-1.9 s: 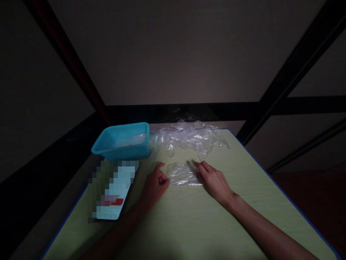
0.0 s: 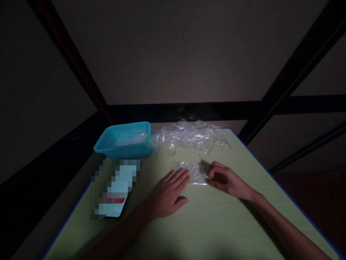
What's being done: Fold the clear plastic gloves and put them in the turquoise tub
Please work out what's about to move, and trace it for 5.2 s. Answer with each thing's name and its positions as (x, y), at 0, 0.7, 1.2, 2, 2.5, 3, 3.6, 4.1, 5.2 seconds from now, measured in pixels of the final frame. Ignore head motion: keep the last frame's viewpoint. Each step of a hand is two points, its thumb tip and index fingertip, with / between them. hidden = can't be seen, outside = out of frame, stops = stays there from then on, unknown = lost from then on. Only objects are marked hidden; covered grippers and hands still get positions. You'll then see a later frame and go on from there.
clear plastic glove: (191, 174) (190, 173) (189, 173) (189, 173) (189, 173) (189, 173) (185, 179) (185, 177) (188, 188)
right hand: (209, 181)/(210, 182) (207, 186)/(208, 181) (209, 184)/(209, 184) (202, 180)/(203, 181) (204, 185)/(205, 182) (205, 179)/(201, 177) (204, 187)/(198, 185) (201, 196)/(200, 197) (200, 196)/(194, 193)

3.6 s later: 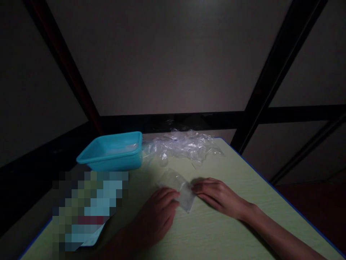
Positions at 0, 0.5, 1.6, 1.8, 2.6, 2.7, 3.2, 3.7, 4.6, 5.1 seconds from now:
clear plastic glove: (177, 189) (177, 188) (180, 199) (178, 209) (184, 215) (182, 211) (180, 204) (182, 197) stops
left hand: (172, 210)/(181, 209) (179, 217)/(188, 215) (177, 217)/(183, 203) (161, 185)/(180, 189) (186, 205)/(187, 207) (184, 200)/(187, 202) (181, 194)/(182, 196) (179, 193)/(178, 198) (173, 194)/(173, 203) (170, 195)/(168, 205)
right hand: (198, 197)/(192, 197) (195, 209)/(195, 211) (193, 207)/(187, 205) (203, 210)/(194, 210) (189, 184)/(185, 184) (189, 186)/(185, 181) (183, 199)/(187, 202) (185, 191)/(190, 199) (186, 193)/(188, 195) (189, 192)/(193, 202)

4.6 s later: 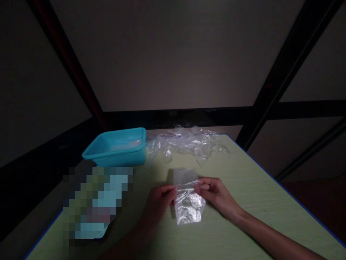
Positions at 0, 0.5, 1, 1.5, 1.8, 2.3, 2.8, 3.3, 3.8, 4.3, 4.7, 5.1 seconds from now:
left hand: (178, 190)/(178, 200) (175, 191)/(173, 201) (178, 191)/(177, 199) (177, 190)/(176, 196) (177, 190)/(173, 201) (176, 190)/(179, 189) (179, 190)/(173, 181) (181, 195)/(175, 179) (186, 200)/(181, 185) (185, 196)/(180, 185) stops
right hand: (192, 191)/(194, 192) (195, 189)/(198, 199) (193, 189)/(193, 195) (196, 186)/(192, 185) (196, 185)/(192, 185) (197, 189)/(192, 190) (200, 186)/(192, 178) (197, 186)/(194, 193) (196, 185)/(195, 192) (205, 181)/(195, 180) (205, 189)/(196, 180) (199, 186)/(195, 183)

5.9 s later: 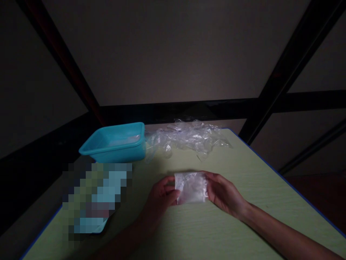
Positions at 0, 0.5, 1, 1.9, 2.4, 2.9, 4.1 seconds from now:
left hand: (184, 193)/(181, 183) (183, 191)/(176, 174) (181, 193)/(186, 183) (181, 194)/(183, 179) (182, 196)/(183, 177) (183, 195)/(183, 175) (183, 195)/(181, 173)
right hand: (204, 176)/(199, 182) (199, 178)/(192, 169) (197, 179)/(193, 163) (192, 198)/(184, 178) (195, 199)/(186, 168) stops

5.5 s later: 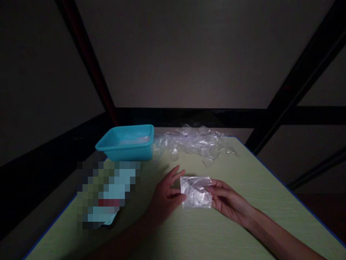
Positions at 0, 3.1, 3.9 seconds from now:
clear plastic glove: (196, 192) (179, 155) (134, 134)
turquoise plastic tub: (128, 143) (124, 137) (123, 136)
left hand: (186, 197)/(180, 166) (133, 148)/(135, 156) (130, 147)/(134, 155)
right hand: (205, 189)/(200, 183) (182, 150)/(186, 147) (134, 129)/(137, 132)

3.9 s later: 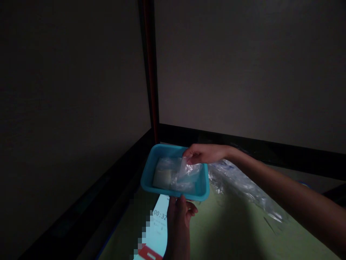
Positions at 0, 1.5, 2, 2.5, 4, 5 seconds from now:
clear plastic glove: (188, 171) hidden hidden hidden (186, 183) (184, 179)

